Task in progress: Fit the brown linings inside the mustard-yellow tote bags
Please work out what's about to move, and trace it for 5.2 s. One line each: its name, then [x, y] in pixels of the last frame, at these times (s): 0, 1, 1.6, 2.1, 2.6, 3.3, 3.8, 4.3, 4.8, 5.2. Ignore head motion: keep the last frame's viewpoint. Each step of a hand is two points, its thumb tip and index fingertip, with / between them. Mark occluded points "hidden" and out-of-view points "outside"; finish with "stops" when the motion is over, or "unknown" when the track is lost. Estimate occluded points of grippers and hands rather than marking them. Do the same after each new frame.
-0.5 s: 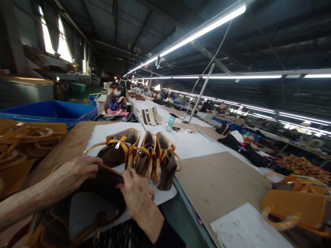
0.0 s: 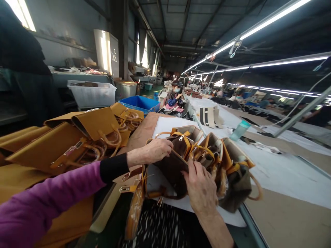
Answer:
mustard-yellow tote bag with brown lining: [163, 176] [166, 174] [165, 178] [163, 179] [164, 177] [165, 180] [167, 181] [165, 180] [167, 180] [173, 182]
left hand: [169, 153]/[168, 159] [170, 150]/[170, 154] [165, 152]/[169, 152] [166, 148]/[166, 151] [164, 147]/[165, 151] [162, 147]/[165, 148] [165, 148]/[165, 150] [164, 146]/[164, 150] [163, 146]/[167, 147] [159, 157]/[165, 142]
right hand: [187, 170]/[188, 161] [178, 154]/[177, 156] [182, 158]/[184, 162] [178, 155]/[179, 158] [173, 151]/[171, 152] [177, 153]/[178, 156] [177, 152]/[179, 156] [172, 150]/[172, 150] [170, 149]/[168, 148] [173, 152]/[174, 153]

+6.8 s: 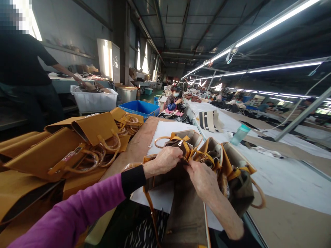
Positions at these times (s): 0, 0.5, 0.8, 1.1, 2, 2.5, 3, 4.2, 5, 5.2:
mustard-yellow tote bag with brown lining: [181, 201] [181, 196] [181, 192] [175, 184] [182, 199] [181, 197] [178, 198] [179, 200] [181, 200] [180, 197]
left hand: [177, 159]/[178, 162] [178, 157]/[184, 159] [178, 156]/[184, 160] [179, 158]/[183, 160] [156, 171]/[157, 165] [161, 163]/[160, 162] [165, 161]/[162, 164] [177, 160]/[180, 165] [179, 161]/[182, 163] [176, 161]/[183, 158]
right hand: [187, 165]/[187, 166] [184, 159]/[185, 162] [184, 159]/[185, 162] [183, 158]/[182, 161] [186, 164]/[187, 171] [187, 167]/[187, 172] [185, 165]/[186, 171] [185, 167]/[185, 168] [185, 165]/[183, 166] [182, 163]/[180, 161]

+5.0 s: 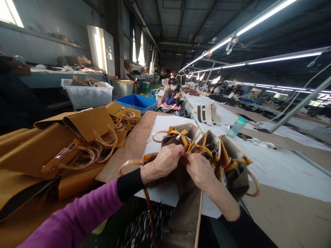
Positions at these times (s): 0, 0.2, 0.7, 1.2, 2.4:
mustard-yellow tote bag with brown lining: [180, 193] [179, 191] [177, 190] [174, 188] [166, 187]
left hand: [177, 155]/[180, 158] [174, 156]/[181, 153] [168, 158]/[169, 156] [171, 156]/[170, 159] [155, 157]/[153, 161]
right hand: [183, 159]/[182, 160] [181, 157]/[178, 155] [181, 157]/[180, 162] [176, 155]/[172, 155] [161, 156]/[162, 160]

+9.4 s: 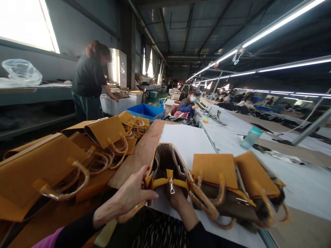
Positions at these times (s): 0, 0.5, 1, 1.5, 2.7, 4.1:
mustard-yellow tote bag with brown lining: [170, 176] [170, 177] [174, 173] [177, 175] [174, 173] [172, 170]
left hand: [157, 196]/[156, 176] [172, 168]/[178, 165] [179, 162]/[179, 165] [187, 166]/[194, 167] [182, 156]/[180, 158] [179, 153]/[181, 156]

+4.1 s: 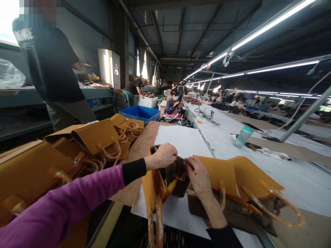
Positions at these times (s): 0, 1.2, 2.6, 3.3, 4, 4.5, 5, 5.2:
mustard-yellow tote bag with brown lining: [167, 176] [167, 184] [167, 184] [170, 191] [166, 189] [169, 190] [178, 203] [180, 204]
left hand: [173, 157]/[175, 160] [169, 158]/[170, 157] [167, 158]/[169, 158] [167, 169]/[169, 145] [162, 164]/[170, 163] [174, 159]/[179, 161] [166, 167]/[172, 167] [175, 170]/[182, 165]
right hand: [185, 162]/[182, 163] [187, 170]/[185, 172] [182, 167]/[183, 174] [179, 163]/[179, 171] [186, 176]/[186, 186] unknown

